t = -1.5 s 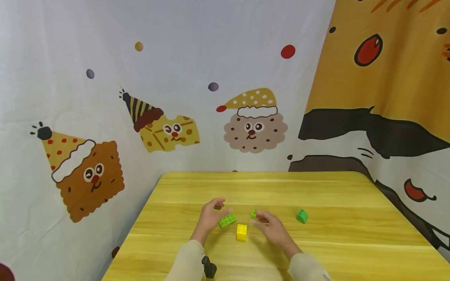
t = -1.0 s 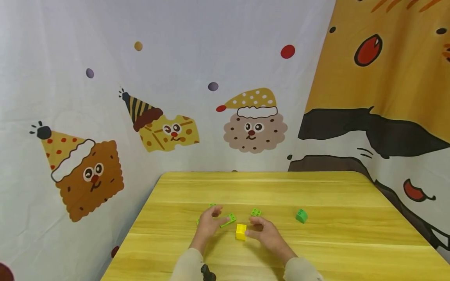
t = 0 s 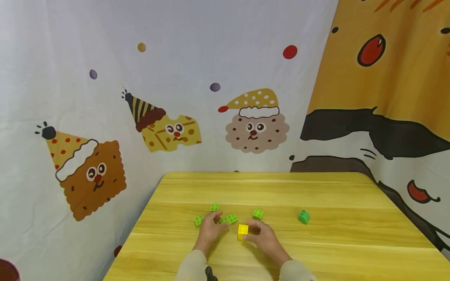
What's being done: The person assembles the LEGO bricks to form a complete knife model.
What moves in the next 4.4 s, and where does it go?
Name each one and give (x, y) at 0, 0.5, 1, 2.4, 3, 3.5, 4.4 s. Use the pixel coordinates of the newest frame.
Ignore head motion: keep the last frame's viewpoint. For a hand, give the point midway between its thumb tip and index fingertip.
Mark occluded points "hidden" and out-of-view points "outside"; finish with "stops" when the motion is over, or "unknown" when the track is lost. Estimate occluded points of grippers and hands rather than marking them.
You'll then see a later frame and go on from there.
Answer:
long lime green brick: (229, 219) (229, 220) (229, 220) (239, 215) (242, 221) (245, 225) (246, 226)
left hand: (227, 220) (227, 222) (227, 224) (238, 219) (241, 224) (244, 228) (245, 229)

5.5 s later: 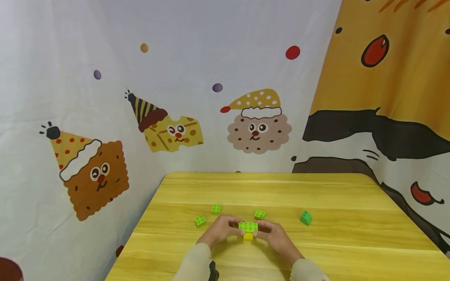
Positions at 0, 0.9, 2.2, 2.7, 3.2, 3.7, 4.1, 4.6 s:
left hand: (247, 229) (245, 226) (219, 208) (206, 209) (201, 215) (201, 220) stops

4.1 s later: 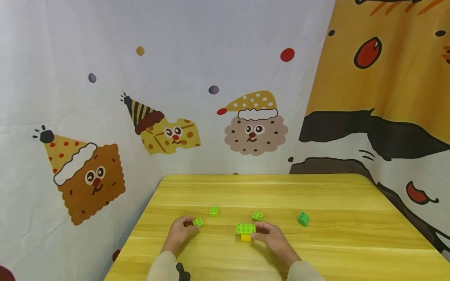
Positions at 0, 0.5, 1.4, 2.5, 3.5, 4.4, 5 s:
small lime green square brick: (198, 222) (197, 221) (210, 208) (230, 208) (241, 217) (245, 224) (245, 224)
left hand: (198, 225) (198, 223) (211, 212) (231, 210) (242, 219) (246, 226) (246, 226)

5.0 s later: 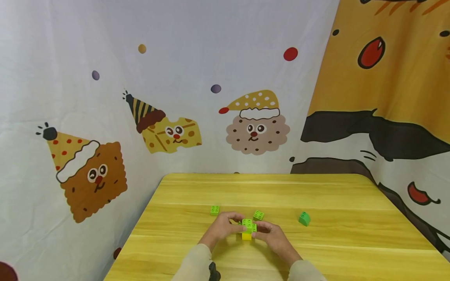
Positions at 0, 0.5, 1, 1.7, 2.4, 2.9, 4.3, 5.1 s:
left hand: (248, 225) (248, 225) (249, 225) (245, 220) (228, 204) (218, 203) (217, 212) (215, 212)

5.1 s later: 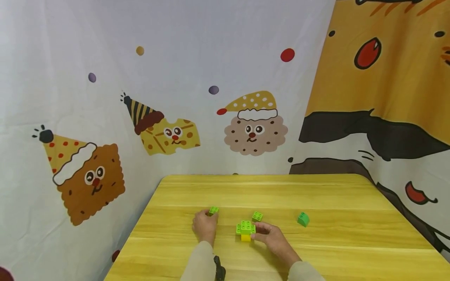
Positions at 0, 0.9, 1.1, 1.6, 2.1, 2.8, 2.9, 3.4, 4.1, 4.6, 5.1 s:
small lime green square brick: (214, 211) (221, 201) (223, 198) (232, 194) (240, 195) (243, 200) (243, 201) (244, 208) (245, 220) stops
left hand: (214, 213) (221, 203) (224, 201) (232, 197) (241, 197) (243, 203) (243, 204) (244, 211) (245, 222) stops

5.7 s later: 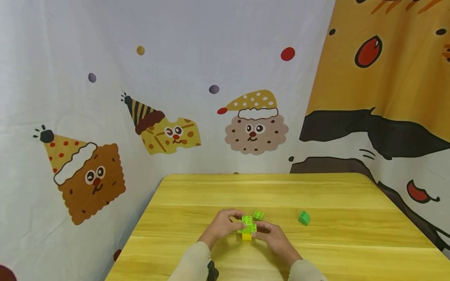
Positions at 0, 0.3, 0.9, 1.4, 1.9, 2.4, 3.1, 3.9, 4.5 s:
left hand: (248, 222) (248, 222) (248, 223) (247, 222) (243, 223) (241, 231) stops
right hand: (252, 230) (252, 230) (252, 229) (253, 230) (253, 230) (253, 230) (254, 227) (267, 217) (262, 217)

